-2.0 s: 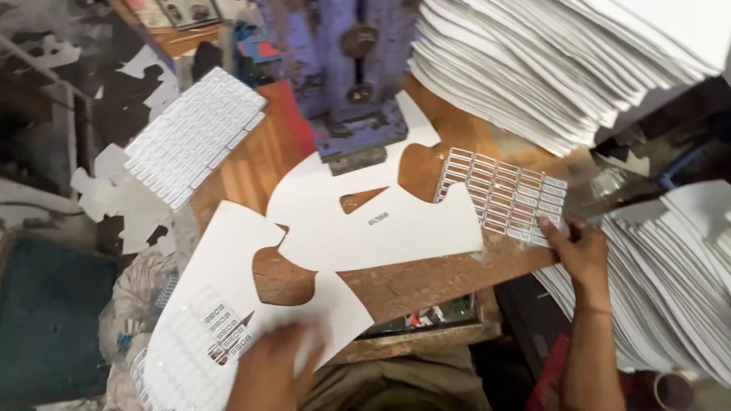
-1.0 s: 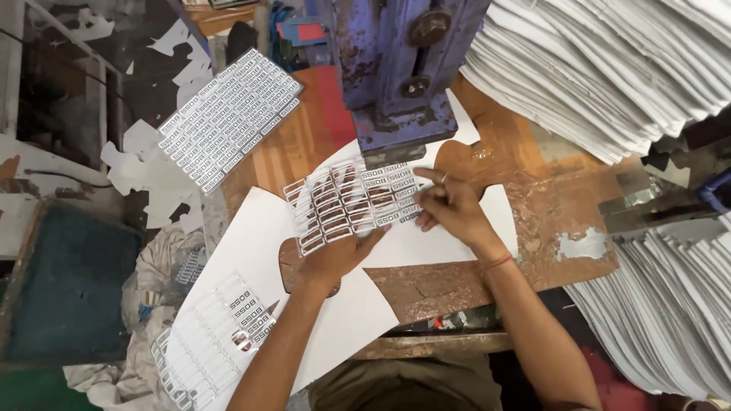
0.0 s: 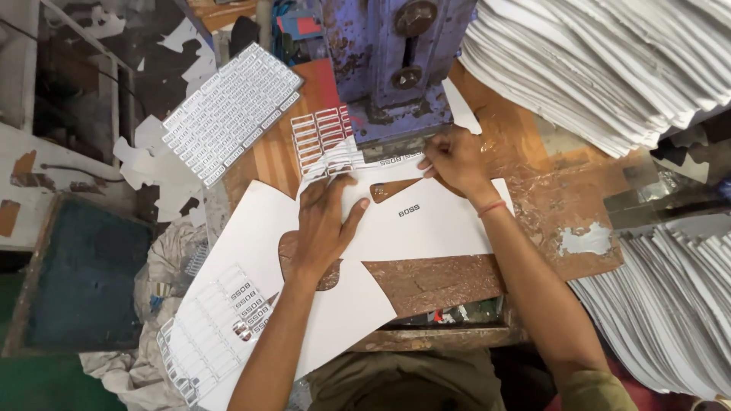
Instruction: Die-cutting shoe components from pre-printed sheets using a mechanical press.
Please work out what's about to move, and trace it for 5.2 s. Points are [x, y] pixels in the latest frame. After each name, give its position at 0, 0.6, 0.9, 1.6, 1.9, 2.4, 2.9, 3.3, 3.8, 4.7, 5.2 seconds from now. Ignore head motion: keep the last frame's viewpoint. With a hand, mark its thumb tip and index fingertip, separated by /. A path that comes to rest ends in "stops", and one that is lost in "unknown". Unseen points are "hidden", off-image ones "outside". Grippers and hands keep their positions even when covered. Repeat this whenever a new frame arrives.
white shoe upper cutout: [260, 291] [260, 291] [260, 291] [260, 291] [260, 291] [280, 336] [354, 267] [350, 259] [58, 182] hidden hidden
white shoe upper cutout: [394, 203] [393, 207] [394, 206] [396, 205] [400, 205] [389, 201] [389, 201] [389, 201] [389, 201] [274, 286] [278, 292]
white shoe upper cutout: hidden hidden hidden hidden hidden hidden hidden hidden hidden outside [404, 226]
clear BOSS label sheet: [337, 151] [333, 151] [335, 150] [338, 148] [339, 151] [311, 147] [311, 147] [311, 147] [311, 147] [220, 265] [231, 267]
clear BOSS label sheet: [217, 331] [217, 331] [217, 331] [217, 331] [217, 331] [259, 380] [319, 296] [368, 278] [557, 250] [590, 231] [590, 231]
left hand: [365, 201]/[355, 177] [370, 206]/[358, 171] [371, 209]/[359, 172] [372, 209]/[360, 173] [366, 213]/[355, 176] [238, 352]/[230, 305] [338, 237]/[346, 234] [313, 254]/[316, 235] [274, 223]/[258, 200] [277, 295]/[240, 257] [373, 207]/[365, 176]
right hand: [425, 147]/[426, 155] [427, 159]/[432, 161] [427, 158]/[432, 160] [428, 161]/[431, 164] [436, 162]/[439, 164] [460, 283]/[458, 274] [361, 250]/[359, 233] [454, 282]/[451, 272] [573, 226]/[580, 226] outside [473, 294]/[462, 266]

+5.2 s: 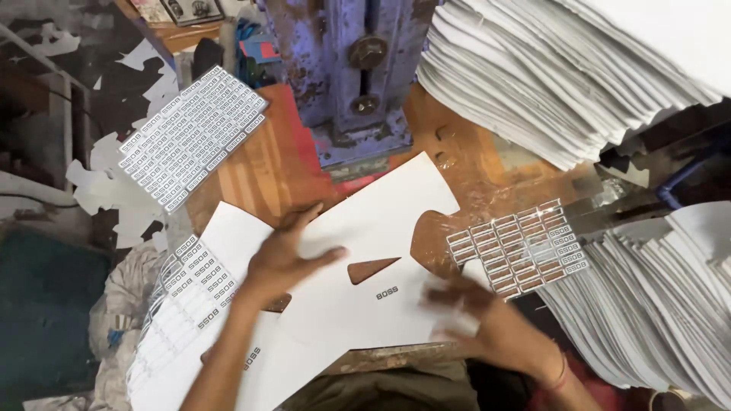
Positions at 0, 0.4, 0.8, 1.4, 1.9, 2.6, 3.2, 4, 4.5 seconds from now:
white shoe upper cutout: [223, 331] [223, 331] [223, 331] [223, 331] [223, 331] [223, 331] [223, 331] [253, 370] [330, 298]
white shoe upper cutout: [365, 257] [381, 219] [385, 220] [359, 231] [340, 241] [341, 236] stops
clear BOSS label sheet: [183, 303] [183, 303] [183, 303] [183, 303] [183, 303] [183, 303] [183, 303] [195, 384] [269, 344]
clear BOSS label sheet: [516, 251] [516, 251] [516, 251] [320, 264] [306, 215] [304, 217] [304, 214] [284, 213] [284, 213]
left hand: [333, 241]/[327, 209] [347, 206]/[309, 162] [348, 217]/[317, 190] [354, 251]/[342, 211] [332, 238]/[323, 232] [328, 236]/[321, 242] [327, 234]/[322, 236] [183, 368]/[177, 351] [305, 254]/[304, 273]
right hand: [436, 319]/[423, 292] [399, 210]/[405, 166] [456, 225]/[464, 192] [373, 258]/[370, 243] [369, 209]/[372, 197] [368, 212]/[370, 197] [370, 210]/[370, 195] [387, 336]/[377, 300] [344, 332]/[343, 325]

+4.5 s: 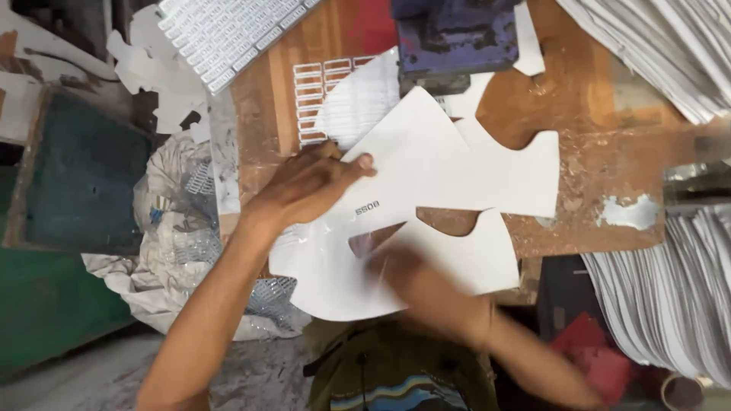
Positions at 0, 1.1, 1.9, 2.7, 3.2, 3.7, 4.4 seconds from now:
white shoe upper cutout: [480, 154] [433, 141] [293, 211] [282, 220] stops
white shoe upper cutout: hidden hidden hidden [449, 198] [453, 142] [435, 148] [425, 153]
clear BOSS label sheet: [320, 251] [549, 171] [685, 214] [685, 214] [685, 214] [656, 279] [376, 136]
clear BOSS label sheet: [348, 100] [357, 120] [241, 214] [234, 236] stops
left hand: [369, 163]/[358, 184] [391, 135]/[372, 94] [255, 234]/[218, 200] [427, 181]/[392, 111] [424, 123]/[390, 63] [413, 176]/[390, 116] [390, 160]/[370, 115]
right hand: [395, 254]/[394, 248] [583, 164]/[601, 144] unknown

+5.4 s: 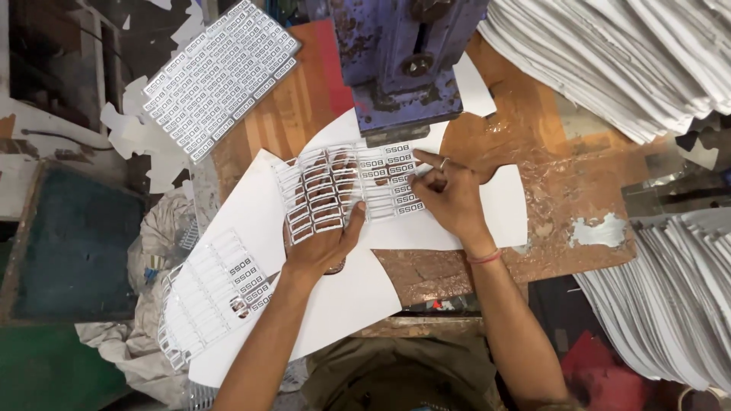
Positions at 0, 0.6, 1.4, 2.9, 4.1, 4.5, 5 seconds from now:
white shoe upper cutout: [263, 274] [280, 284] [296, 272] hidden hidden hidden hidden
white shoe upper cutout: [400, 194] [393, 182] [393, 182] [295, 239] [261, 267] stops
white shoe upper cutout: hidden hidden hidden outside [400, 182] stops
clear BOSS label sheet: [348, 188] [347, 179] [347, 179] [255, 271] [217, 313] stops
clear BOSS label sheet: [215, 297] [229, 313] [256, 380] [602, 208] [602, 208] [602, 208] [608, 194]
left hand: [359, 205]/[348, 170] [268, 243]/[251, 201] outside [278, 259]/[238, 225] [380, 162]/[337, 111] [378, 189]/[357, 150] [387, 205]/[380, 162]
right hand: [412, 184]/[416, 154] [442, 221]/[441, 201] [280, 250]/[265, 217] outside [441, 163]/[459, 117] [617, 239]/[632, 229] [639, 208]/[649, 218]

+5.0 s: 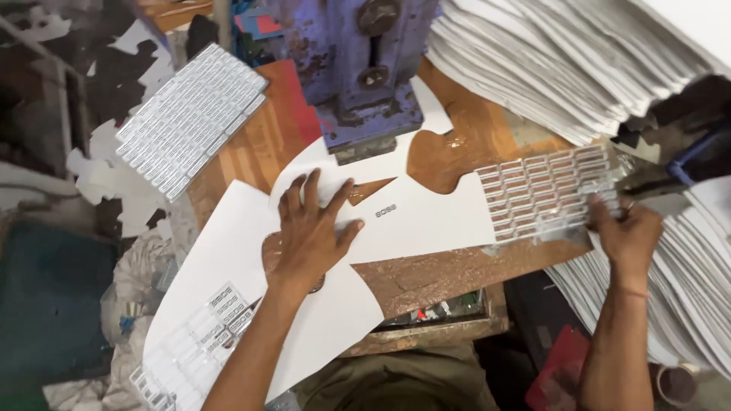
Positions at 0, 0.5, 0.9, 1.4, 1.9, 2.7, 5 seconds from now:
white shoe upper cutout: [375, 205] [378, 187] [368, 214] [367, 211] [369, 215] [366, 210] [252, 318]
clear BOSS label sheet: [196, 348] [196, 348] [196, 348] [196, 348] [196, 348] [204, 354] [533, 235]
clear BOSS label sheet: [548, 196] [231, 254] [306, 175] [299, 177] [305, 182] [308, 179] [196, 333]
left hand: [360, 227]/[350, 187] [358, 225]/[348, 187] [350, 225]/[338, 196] [345, 228]/[326, 196] [344, 224]/[325, 192] [259, 275]/[239, 231] [252, 335]/[222, 299]
right hand: [592, 210]/[603, 218] [313, 237]/[290, 210] [377, 177]/[385, 164] [379, 191]/[380, 176] [379, 189]/[380, 173] [406, 232]/[404, 218] unknown

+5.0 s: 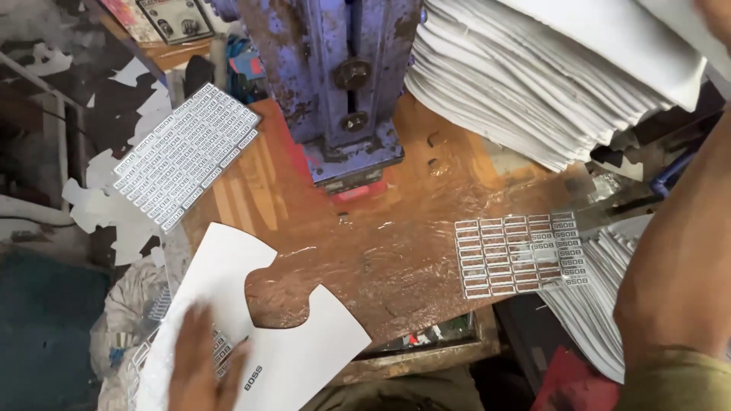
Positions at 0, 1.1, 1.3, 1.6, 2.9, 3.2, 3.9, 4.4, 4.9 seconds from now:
white shoe upper cutout: [246, 337] [241, 328] [241, 328] [241, 328] [241, 328] [241, 328] [286, 322] [281, 313] [88, 369]
white shoe upper cutout: hidden [383, 212] [371, 214] [366, 222] [352, 227] [353, 231] [354, 216] stops
clear BOSS label sheet: [520, 255] [520, 255] [571, 259] [423, 309] [310, 224] [311, 226] [318, 203] stops
clear BOSS label sheet: [188, 354] [190, 352] [190, 352] [190, 352] [190, 352] [190, 352] [219, 365] outside [460, 244]
left hand: [246, 354]/[215, 317] [353, 207]/[314, 171] [352, 239]/[328, 201] [356, 250]/[328, 206] [322, 235]/[316, 207] [322, 236]/[316, 207] [238, 313]/[216, 297] outside [114, 394]/[97, 379]

